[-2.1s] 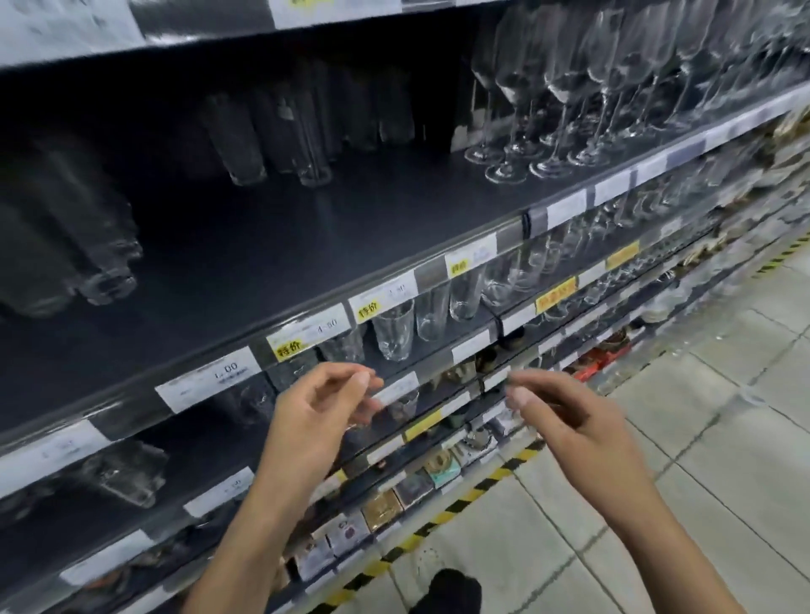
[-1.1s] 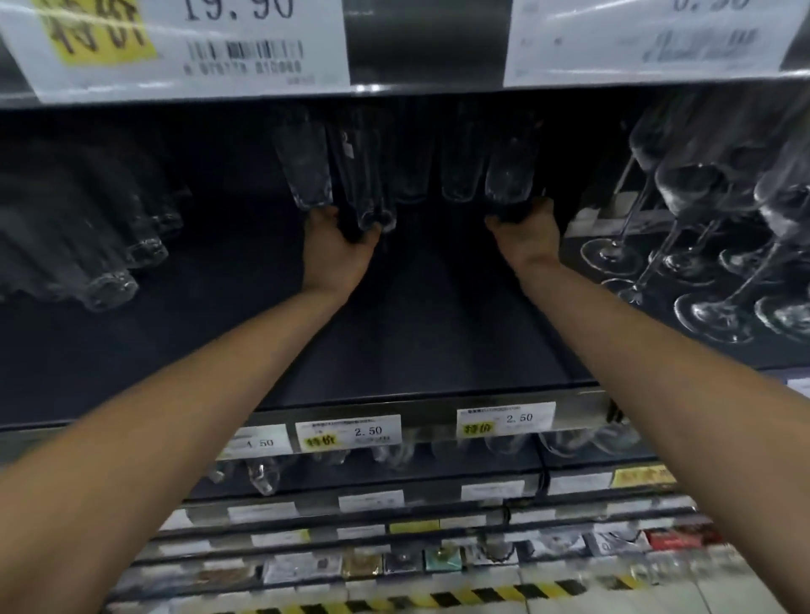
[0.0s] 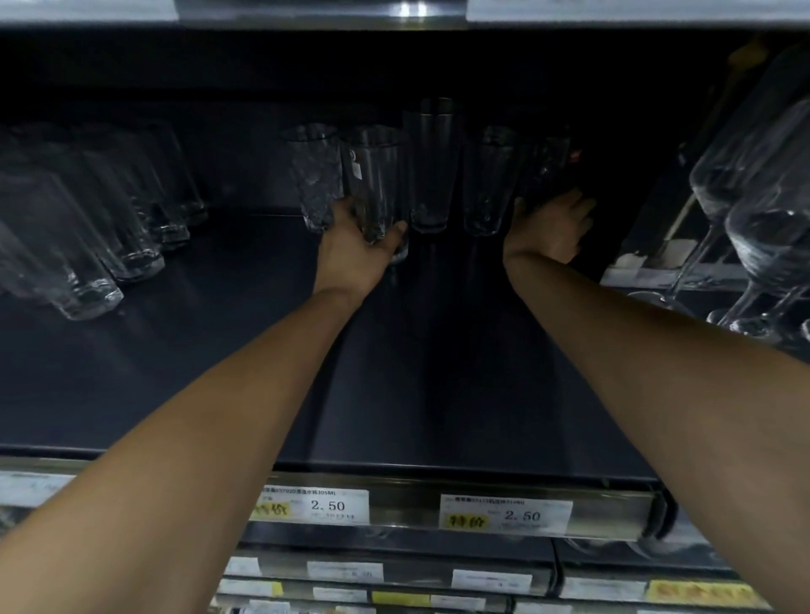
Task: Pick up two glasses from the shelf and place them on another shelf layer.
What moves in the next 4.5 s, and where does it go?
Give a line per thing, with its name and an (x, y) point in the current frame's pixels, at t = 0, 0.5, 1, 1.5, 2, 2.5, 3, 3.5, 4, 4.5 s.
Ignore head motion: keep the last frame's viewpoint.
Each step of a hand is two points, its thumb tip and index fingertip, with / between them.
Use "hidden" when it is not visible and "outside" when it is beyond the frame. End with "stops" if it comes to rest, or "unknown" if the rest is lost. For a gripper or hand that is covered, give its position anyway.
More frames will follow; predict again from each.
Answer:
smooth straight glass with barcode label: (378, 190) (377, 191) (377, 191) (368, 220) (358, 281) outside hidden hidden hidden outside
bark-textured glass with red sticker: (547, 180) (551, 185) (557, 190) (542, 224) (513, 309) (272, 397) outside hidden outside outside
left hand: (401, 224)/(362, 202) (400, 222)/(362, 203) (405, 225)/(362, 200) (403, 258)/(354, 231) (410, 309)/(376, 296) (98, 449)/(61, 402) unknown
right hand: (523, 198)/(575, 193) (532, 206)/(577, 196) (530, 214)/(582, 207) (508, 255)/(553, 243) (466, 318)/(477, 282) (216, 424)/(243, 346) unknown

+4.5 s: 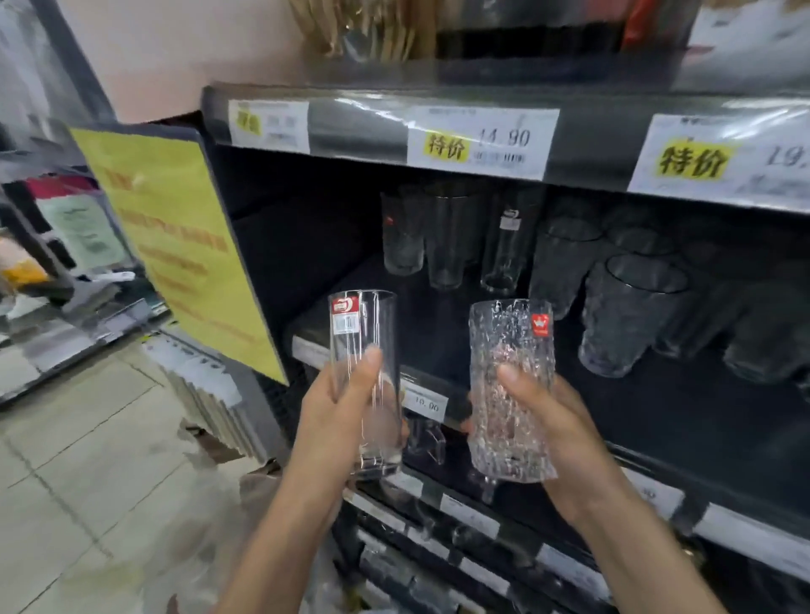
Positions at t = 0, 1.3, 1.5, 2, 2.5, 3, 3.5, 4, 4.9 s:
smooth straight glass with barcode label: (366, 382) (368, 355) (329, 340) (267, 346) (270, 340) (268, 346) (272, 352) (266, 358) (367, 325)
bark-textured glass with red sticker: (513, 390) (492, 427) (443, 365) (362, 273) (359, 260) (374, 249) stops
left hand: (382, 353)/(389, 371) (376, 322)/(399, 344) (332, 305)/(355, 338) (271, 320)/(298, 336) (276, 317)/(294, 328) (270, 324)/(296, 333) (275, 327)/(302, 337) (269, 334)/(295, 343) (384, 315)/(388, 308)
right hand: (491, 362)/(487, 348) (482, 396)/(531, 379) (432, 343)/(475, 326) (331, 274)/(387, 256) (323, 268)/(384, 247) (349, 271)/(400, 254) (351, 268)/(401, 250) (348, 264)/(402, 255) (443, 407)/(483, 351)

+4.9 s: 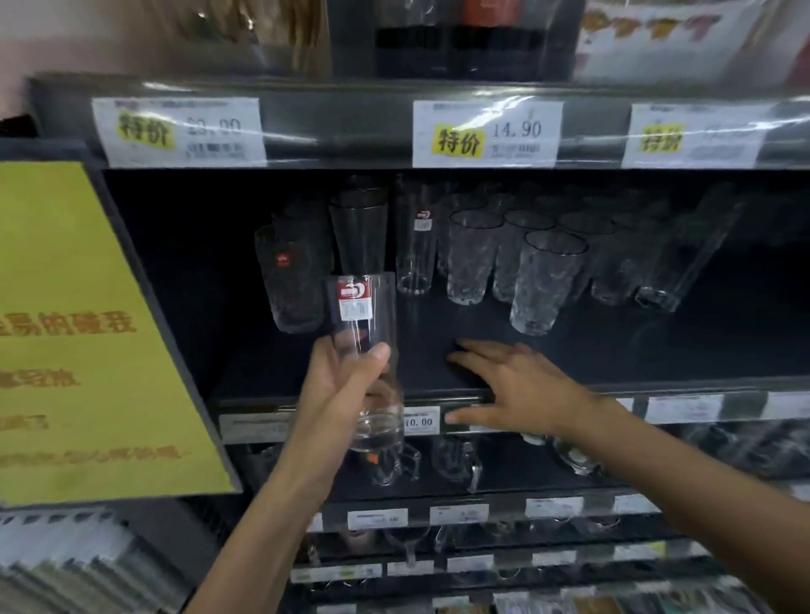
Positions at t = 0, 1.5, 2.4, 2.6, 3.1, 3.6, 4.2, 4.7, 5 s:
smooth straight glass with barcode label: (366, 360) (424, 270) (422, 265) (423, 265) (420, 263) (422, 263) (438, 266) hidden hidden
left hand: (392, 340)/(374, 333) (436, 299)/(404, 281) (434, 290)/(402, 279) (434, 291)/(403, 279) (434, 289)/(400, 282) (435, 291)/(403, 286) (452, 341)/(462, 345) (735, 526)/(754, 534) outside
right hand: (448, 415)/(447, 349) (457, 412)/(472, 358) (457, 413)/(471, 358) (457, 412)/(471, 358) (457, 412)/(471, 359) (459, 411)/(465, 351) (582, 401)/(575, 381) outside outside

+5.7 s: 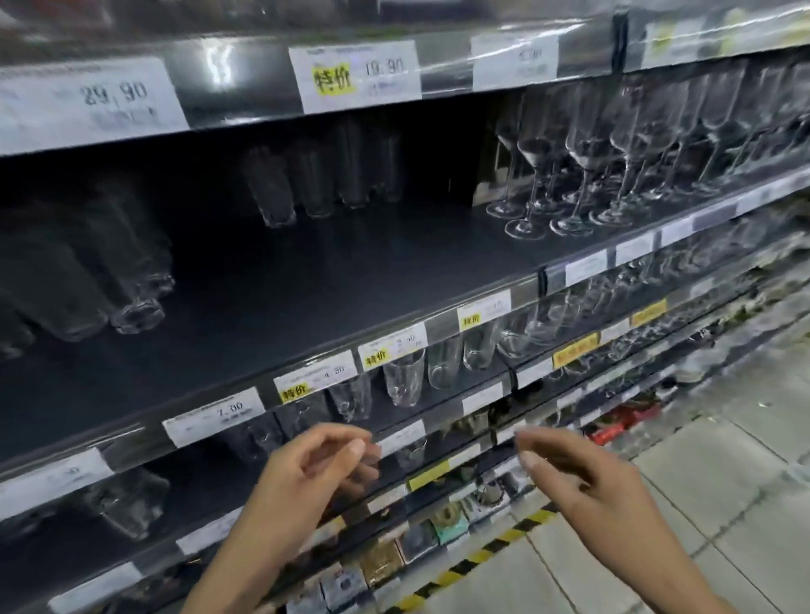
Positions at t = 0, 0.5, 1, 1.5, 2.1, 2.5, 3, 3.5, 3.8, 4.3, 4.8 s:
diamond-patterned gold-rimmed glass: (270, 187) (270, 187) (270, 187) (266, 185) (260, 191) (279, 210) (327, 230) (281, 469) outside hidden outside
short hammered gold-rimmed glass: (387, 166) (387, 166) (387, 166) (392, 157) (395, 163) (409, 174) (436, 208) (426, 314) (267, 500) outside outside
left hand: (353, 445)/(366, 444) (371, 274)/(377, 268) (321, 221)/(297, 221) (303, 199)/(253, 193) (301, 195)/(250, 197) (322, 214)/(275, 213) (372, 204)/(333, 221) (330, 419)/(277, 425) outside unknown
right hand: (522, 464)/(508, 444) (446, 271)/(442, 248) (404, 202)/(413, 191) (380, 174)/(406, 162) (380, 177)/(399, 163) (397, 191)/(418, 173) (426, 223)/(419, 213) (453, 274)/(386, 340) (279, 508)/(185, 547) unknown

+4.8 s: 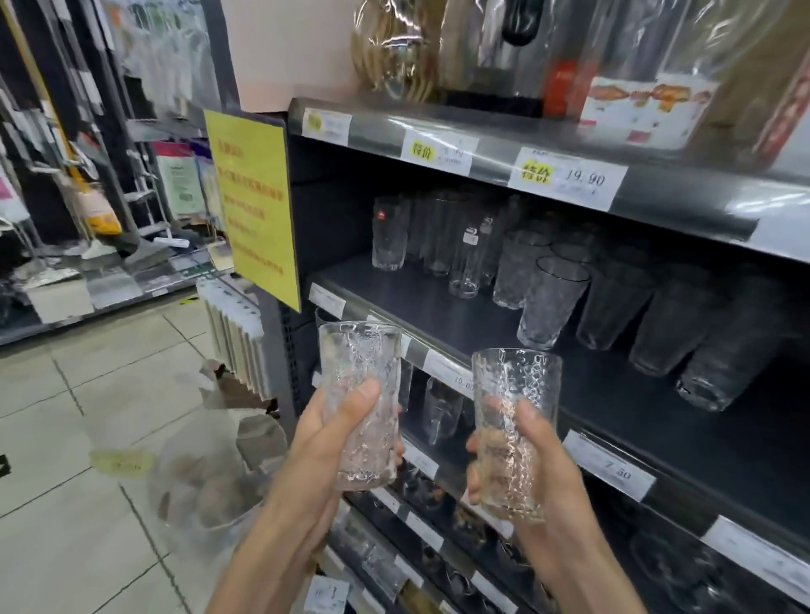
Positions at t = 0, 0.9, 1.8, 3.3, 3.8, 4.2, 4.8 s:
diamond-patterned gold-rimmed glass: (361, 404) (442, 294) (493, 282) (500, 280) (498, 277) (494, 270) hidden
short hammered gold-rimmed glass: (514, 432) (565, 356) (606, 338) (601, 328) stops
left hand: (382, 391)/(376, 377) (462, 305)/(460, 292) (505, 311)/(503, 280) (505, 299)/(500, 277) (499, 303)/(499, 293) (498, 332)/(504, 329) outside
right hand: (512, 412)/(467, 411) (562, 335)/(572, 339) (573, 343)/(618, 333) (565, 346)/(597, 329) (561, 347)/(596, 336) (620, 394)/(645, 384) outside

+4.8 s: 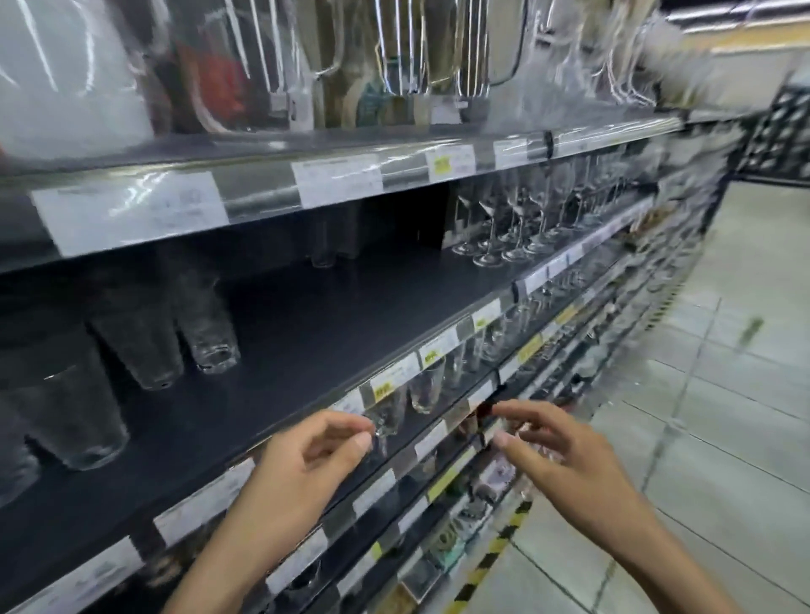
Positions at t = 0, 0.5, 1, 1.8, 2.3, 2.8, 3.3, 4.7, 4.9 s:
short hammered gold-rimmed glass: (321, 239) (321, 239) (321, 239) (320, 233) (319, 235) (347, 258) (431, 282) hidden hidden
tall hammered gold-rimmed glass: (348, 230) (348, 230) (348, 230) (351, 219) (350, 221) (395, 234) (480, 255) outside outside
left hand: (372, 438)/(382, 426) (460, 323)/(467, 318) (393, 276)/(379, 274) (342, 241)/(300, 238) (343, 238)/(310, 239) (372, 266)/(340, 259) (457, 270)/(421, 284) unknown
right hand: (495, 437)/(488, 413) (527, 309)/(521, 297) (420, 268)/(414, 261) (352, 240)/(355, 231) (347, 244)/(349, 229) (391, 258)/(387, 250) (474, 248)/(463, 266) outside outside

